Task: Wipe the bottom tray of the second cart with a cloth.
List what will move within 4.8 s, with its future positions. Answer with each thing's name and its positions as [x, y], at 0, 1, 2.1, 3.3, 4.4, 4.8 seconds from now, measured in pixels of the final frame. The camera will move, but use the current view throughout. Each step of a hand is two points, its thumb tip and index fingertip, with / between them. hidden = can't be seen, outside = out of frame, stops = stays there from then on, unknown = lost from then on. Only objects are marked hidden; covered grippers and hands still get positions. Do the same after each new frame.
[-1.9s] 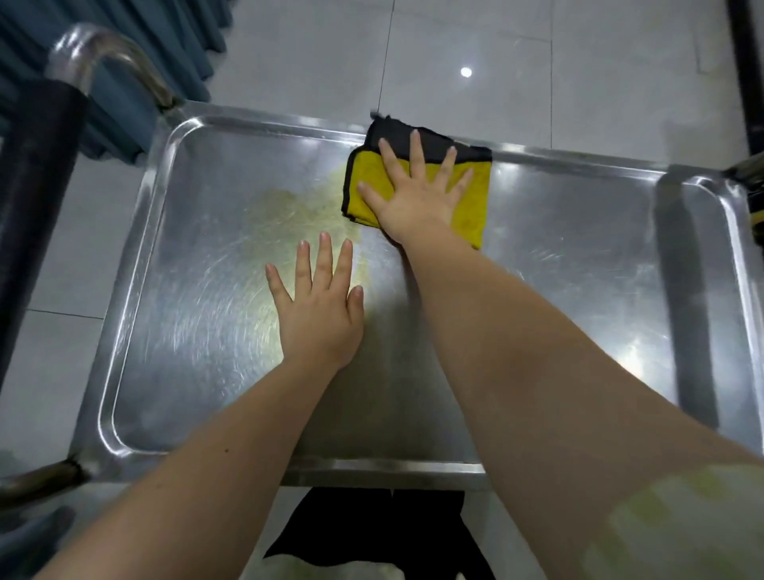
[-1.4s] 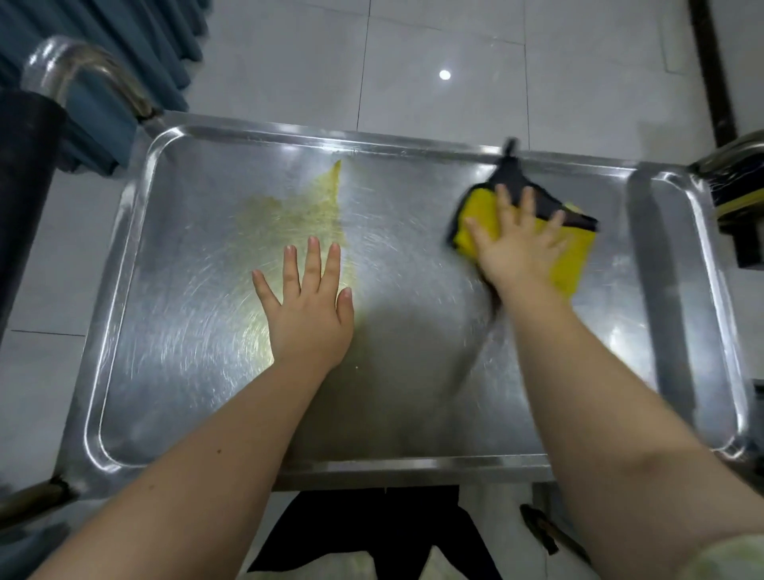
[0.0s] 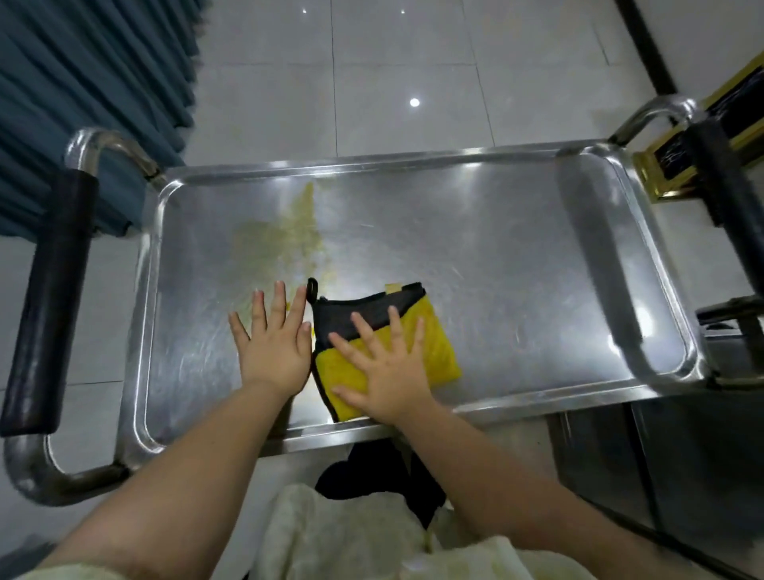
yellow and black cloth: [382, 350] [374, 351] [322, 316] [305, 327] [298, 379] [192, 309]
left hand: [302, 320]/[294, 286] [404, 342]/[392, 301] [360, 308]/[344, 276] [355, 296]/[315, 272] [355, 355]/[316, 328] [245, 285]/[207, 259]
right hand: [334, 389]/[337, 339] [418, 292]/[425, 263] [388, 248]/[394, 216] [389, 243]/[393, 210] [334, 238]/[327, 204] [321, 251]/[323, 222]

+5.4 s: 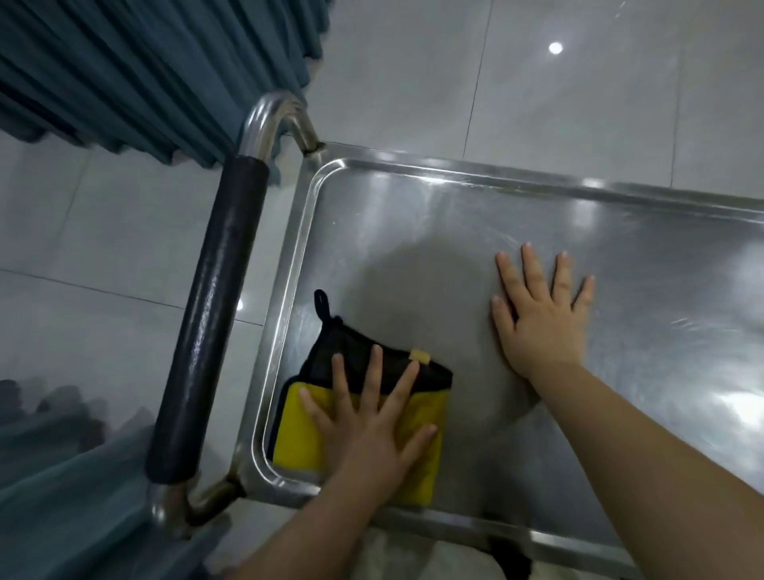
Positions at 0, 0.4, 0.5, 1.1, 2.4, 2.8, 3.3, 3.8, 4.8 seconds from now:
yellow and black cloth: [362, 413] [417, 206] [408, 258] [398, 417] [496, 237] [399, 287] [327, 358] [394, 427] [474, 453]
left hand: [430, 427]/[408, 370] [483, 212]/[461, 165] [475, 268]/[455, 218] [464, 428]/[441, 368] [563, 257]/[543, 207] [448, 239]/[394, 228] [382, 335]/[336, 303] [451, 433]/[420, 375] [536, 439]/[481, 392]
right hand: [497, 295]/[507, 254] [504, 286]/[513, 245] [501, 289]/[511, 247] [599, 306]/[614, 270] [598, 297]/[612, 257] [587, 307]/[603, 267] [588, 305]/[605, 263] [594, 304]/[609, 266] [601, 310]/[610, 271]

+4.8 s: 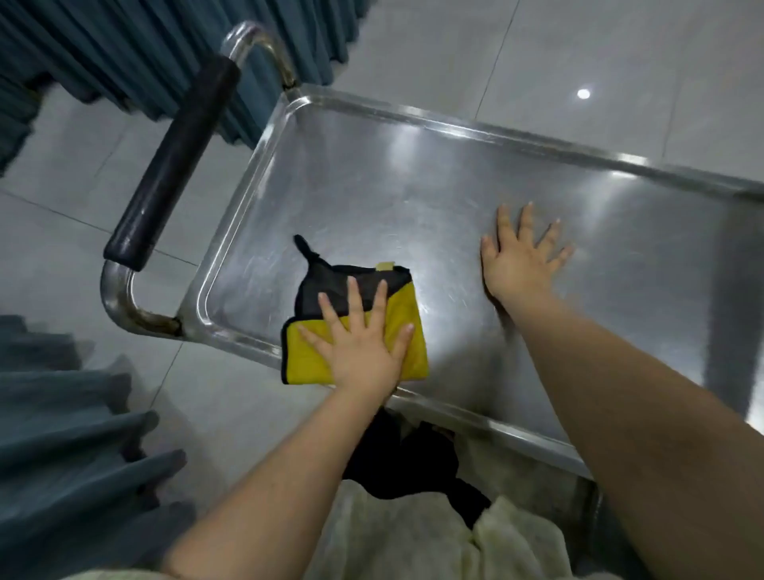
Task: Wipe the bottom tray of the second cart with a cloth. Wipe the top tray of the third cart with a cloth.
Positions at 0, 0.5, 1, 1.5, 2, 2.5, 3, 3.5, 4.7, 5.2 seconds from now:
yellow and black cloth: [356, 325] [452, 332] [505, 212] [493, 359] [493, 358] [508, 361] [502, 357] [499, 361] outside [526, 577]
left hand: [405, 319]/[372, 281] [510, 359]/[501, 311] [563, 230]/[547, 192] [497, 370]/[501, 355] [455, 340]/[450, 332] [506, 337]/[514, 326] [455, 364]/[455, 362] [445, 396]/[455, 387] outside [500, 557]/[504, 537]
right hand: [487, 239]/[502, 211] [595, 250]/[610, 222] [598, 247]/[613, 218] [586, 292]/[589, 267] [531, 370]/[536, 371] [560, 368]/[569, 365] [526, 412]/[528, 413] [540, 441]/[529, 423] outside outside/[558, 579]

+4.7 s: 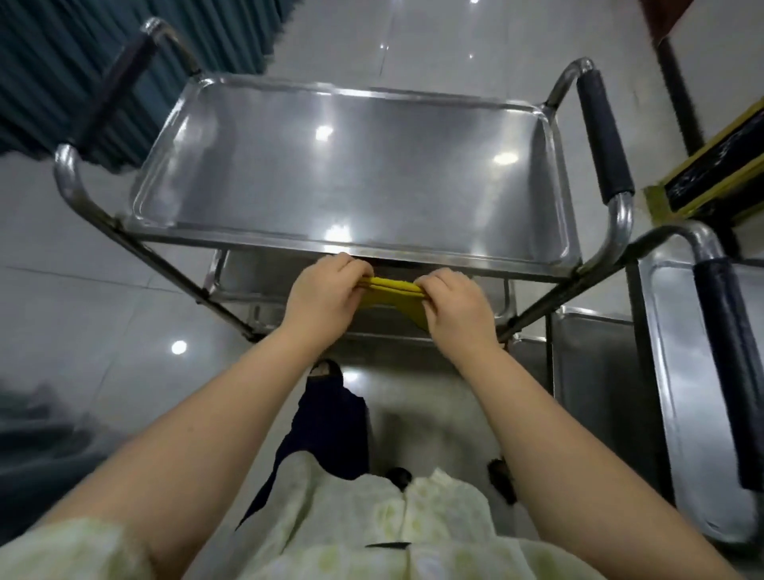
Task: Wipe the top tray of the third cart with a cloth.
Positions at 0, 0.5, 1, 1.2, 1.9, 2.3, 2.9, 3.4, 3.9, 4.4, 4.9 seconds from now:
yellow and black cloth: [392, 294] [405, 346] [414, 303] [425, 261] [423, 276] [422, 263] [427, 285] [437, 318] [440, 329] [450, 283] [430, 298]
left hand: [358, 291]/[366, 276] [382, 331]/[385, 323] [391, 285]/[396, 275] [406, 256]/[411, 246] [392, 264]/[390, 246] [385, 274]/[387, 255] [387, 277]/[387, 259] [385, 292]/[386, 273] [378, 306]/[379, 286] [391, 286]/[391, 266] [389, 280]/[389, 260]
right hand: [427, 302]/[419, 288] [432, 352]/[428, 344] [438, 294]/[433, 282] [443, 263]/[444, 253] [410, 282]/[419, 261] [408, 266]/[418, 245] [415, 289]/[423, 267] [430, 323]/[435, 300] [433, 338]/[439, 315] [426, 280]/[444, 262] [414, 304]/[423, 281]

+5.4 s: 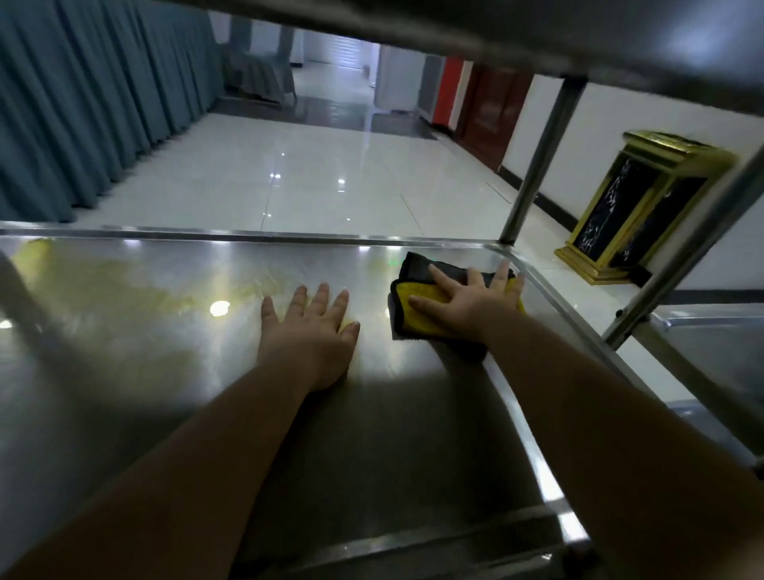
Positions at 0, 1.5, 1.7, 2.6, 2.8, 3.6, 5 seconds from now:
yellow and black cloth: [454, 299] [530, 309] [534, 316] [597, 443] [578, 416] [525, 334] [387, 302]
left hand: [353, 315]/[344, 280] [375, 337]/[364, 299] [379, 336]/[366, 299] [328, 369]/[335, 326] [340, 369]/[344, 325] [339, 361]/[333, 318] [151, 354]/[139, 313]
right hand: [412, 299]/[432, 264] [493, 309]/[498, 279] [500, 323]/[503, 291] [557, 458]/[545, 380] [520, 417]/[525, 359] [493, 338]/[497, 301] [339, 308]/[355, 273]

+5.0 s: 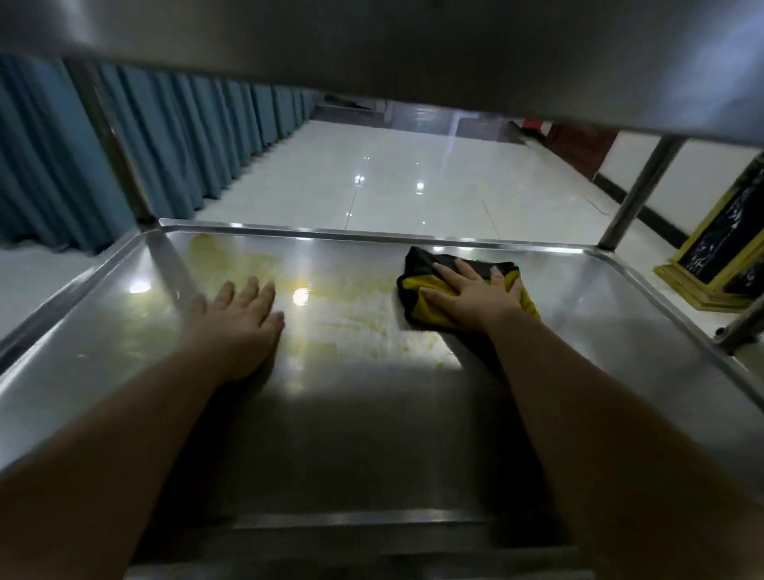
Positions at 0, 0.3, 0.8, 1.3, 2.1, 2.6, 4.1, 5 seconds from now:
yellow and black cloth: [466, 291] [363, 311] [376, 359] [391, 385] [539, 462] [506, 479] [303, 459] [18, 493]
left hand: [279, 308]/[270, 277] [268, 311]/[260, 278] [270, 311]/[265, 279] [274, 318]/[266, 286] [319, 348]/[307, 307] [328, 375]/[326, 330] [397, 456]/[368, 385] [147, 453]/[129, 390]
right hand: [423, 290]/[438, 263] [317, 322]/[329, 281] [323, 369]/[341, 315] [330, 393]/[358, 333] [488, 482]/[488, 394] [471, 526]/[467, 411] [426, 420]/[429, 371] [416, 421]/[420, 373]

